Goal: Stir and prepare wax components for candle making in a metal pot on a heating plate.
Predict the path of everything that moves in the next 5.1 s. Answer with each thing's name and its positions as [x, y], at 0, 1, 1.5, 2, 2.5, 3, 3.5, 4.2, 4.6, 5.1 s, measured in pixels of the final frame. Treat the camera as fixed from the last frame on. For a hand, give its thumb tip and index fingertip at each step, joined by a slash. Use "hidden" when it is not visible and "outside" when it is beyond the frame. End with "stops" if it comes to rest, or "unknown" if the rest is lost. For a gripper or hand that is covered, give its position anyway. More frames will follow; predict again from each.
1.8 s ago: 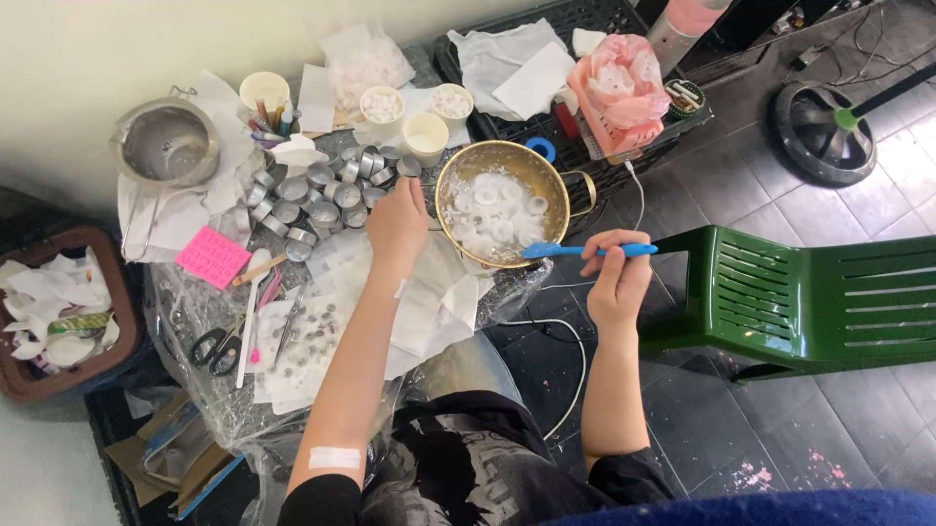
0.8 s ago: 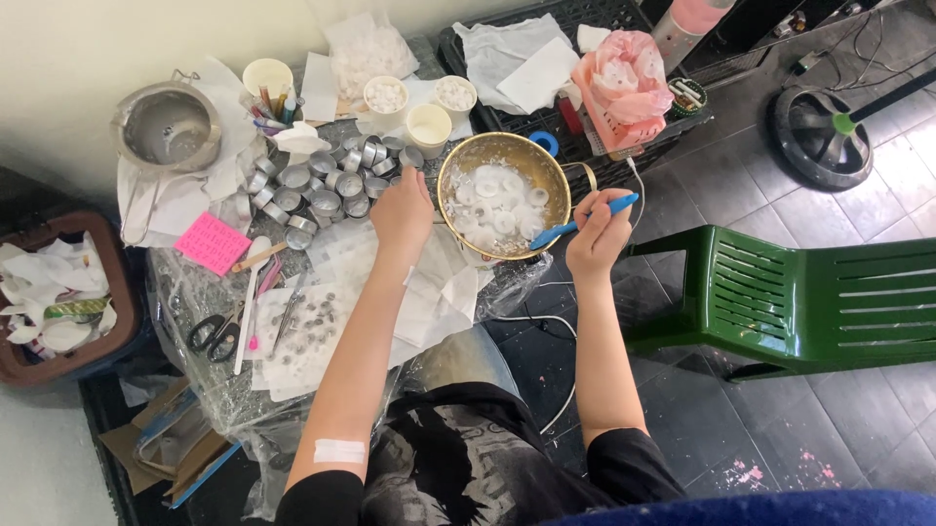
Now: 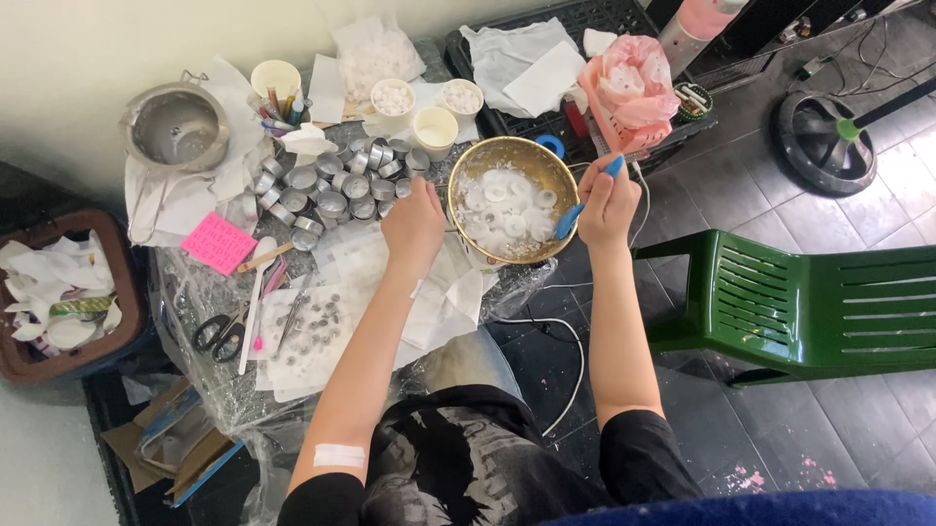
blue silicone spatula: [586, 200] [617, 201] [614, 201] [607, 198] [605, 211] [587, 227] stops
right hand: [604, 167]/[591, 175] [685, 180]/[653, 183] [675, 180]/[647, 184] [672, 169]/[641, 179] [643, 190]/[632, 194] [610, 222]/[607, 225] [614, 226]/[609, 233] stops

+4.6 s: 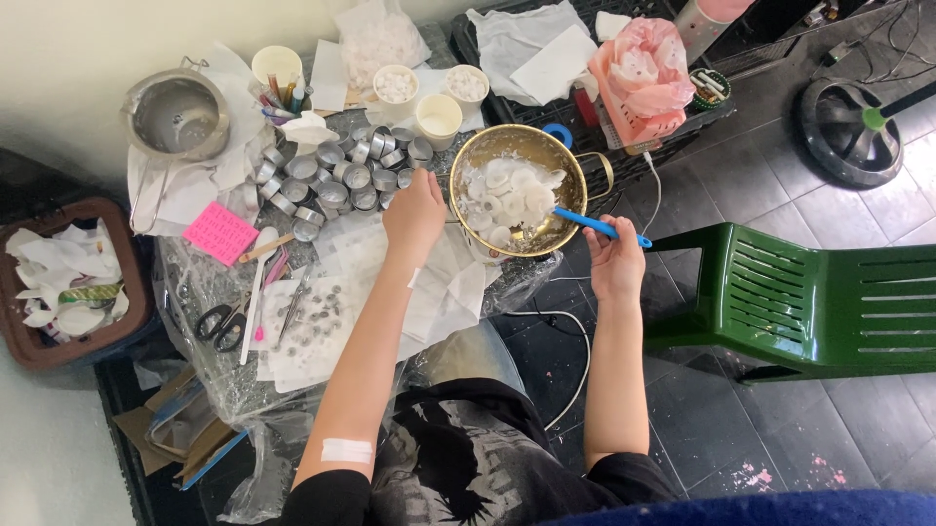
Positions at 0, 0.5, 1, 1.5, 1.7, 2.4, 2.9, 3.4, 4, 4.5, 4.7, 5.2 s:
blue silicone spatula: [591, 224] [589, 223] [588, 223] [592, 227] [608, 229] [599, 233] [603, 244] [601, 226] [563, 213] [568, 213] [592, 223] [614, 232]
right hand: [625, 220]/[616, 220] [623, 219]/[611, 220] [624, 219]/[612, 223] [630, 222]/[618, 228] [648, 220]/[635, 228] [655, 237]/[636, 248] [663, 239]/[638, 252] [666, 223]/[640, 233] [601, 187]/[585, 208] [599, 197]/[589, 207] [615, 226]/[616, 219] [683, 228]/[669, 227]

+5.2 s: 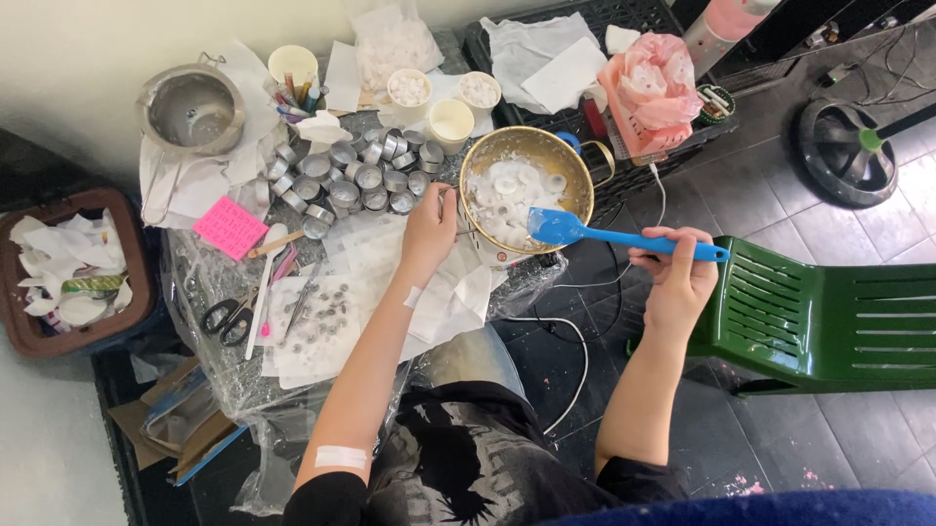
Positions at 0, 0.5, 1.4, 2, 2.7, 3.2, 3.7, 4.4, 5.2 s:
blue silicone spatula: [620, 238] [611, 244] [575, 236] [603, 243] [594, 226] [570, 215] [573, 235] [559, 251] [522, 230]
right hand: [688, 236]/[674, 235] [657, 236]/[650, 234] [568, 250]/[576, 248] [650, 243]/[655, 243] [642, 199]/[651, 203] [592, 177]/[600, 182] [598, 212]/[606, 213] [580, 240]/[589, 240] [531, 223]/[541, 223]

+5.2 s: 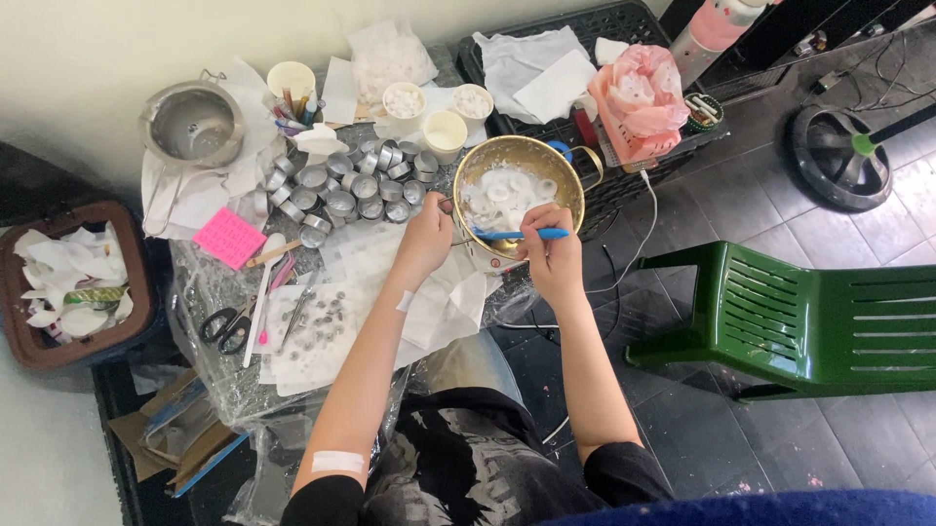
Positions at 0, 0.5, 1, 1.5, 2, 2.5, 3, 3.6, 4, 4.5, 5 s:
blue silicone spatula: [518, 235] [507, 217] [500, 204] [519, 220] [507, 208] [530, 178] [596, 209] [624, 216] [604, 198] [594, 172] [562, 155]
right hand: [527, 228]/[536, 228] [519, 221]/[528, 220] [505, 208]/[518, 211] [541, 210]/[544, 213] [527, 201]/[517, 204] [566, 162]/[555, 165] [638, 208]/[633, 209] [660, 222]/[662, 215] [636, 191]/[638, 190] [629, 164]/[634, 162] [604, 142]/[604, 137]

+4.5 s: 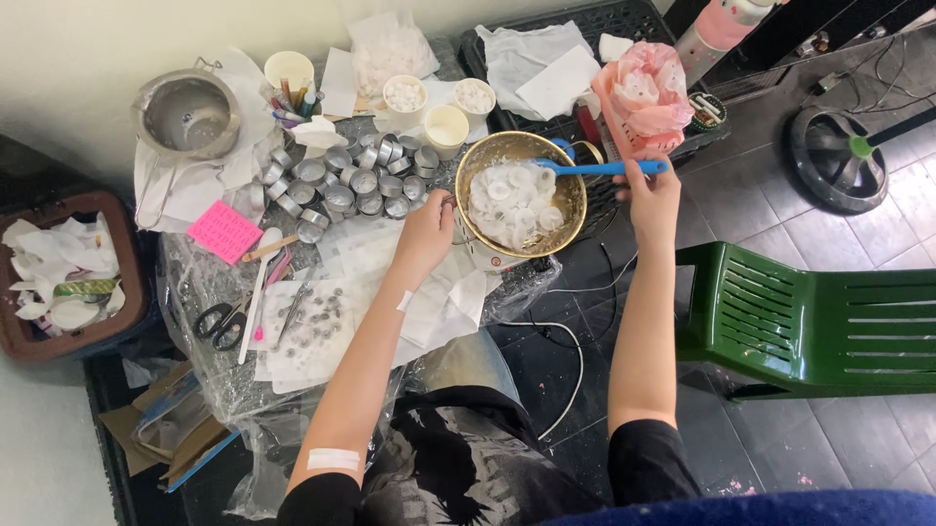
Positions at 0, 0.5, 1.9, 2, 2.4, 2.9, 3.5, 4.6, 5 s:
blue silicone spatula: [595, 169] [563, 151] [520, 191] [522, 185] [530, 159] [554, 148] [532, 164] [536, 156] [532, 179]
right hand: [630, 162]/[635, 160] [605, 139]/[605, 134] [550, 173]/[542, 177] [555, 165]/[547, 171] [566, 144]/[556, 147] [597, 133]/[590, 131] [572, 148]/[565, 147] [571, 142]/[565, 142] [573, 157]/[563, 161]

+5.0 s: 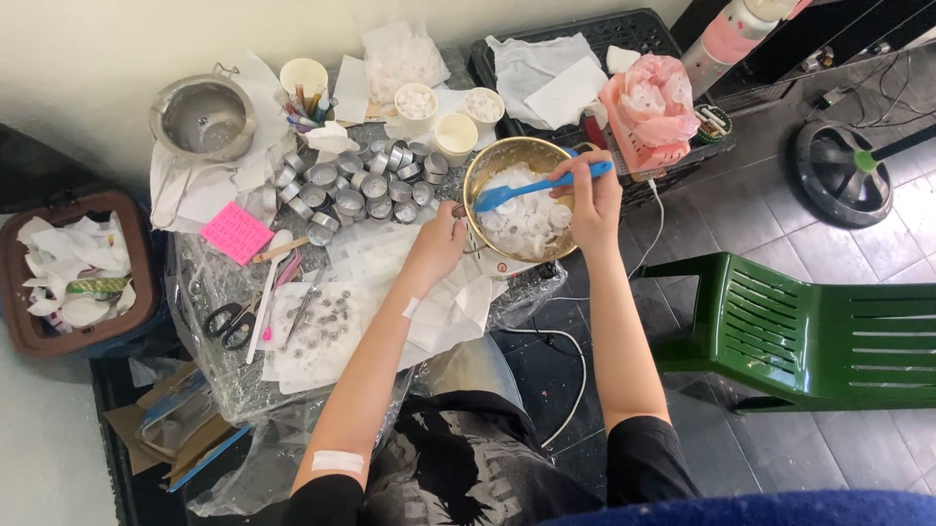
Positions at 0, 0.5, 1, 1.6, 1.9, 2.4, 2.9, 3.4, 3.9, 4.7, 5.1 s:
blue silicone spatula: [540, 186] [598, 175] [610, 185] [615, 228] [605, 222] [597, 215] [594, 222] [597, 228] [609, 222] [530, 223] [523, 204]
left hand: [459, 220]/[457, 208] [446, 200]/[436, 198] [439, 199]/[442, 208] [439, 200]/[445, 210] [441, 202]/[447, 210] [443, 203]/[447, 212] [444, 206]/[448, 212] stops
right hand: [581, 165]/[571, 169] [646, 161]/[632, 160] [644, 163]/[637, 165] [667, 212]/[661, 210] [656, 221]/[650, 219] [645, 206]/[635, 205] [641, 218]/[632, 217] [647, 228]/[636, 227] [658, 223]/[650, 221] [579, 216]/[575, 210] [551, 197]/[555, 193]

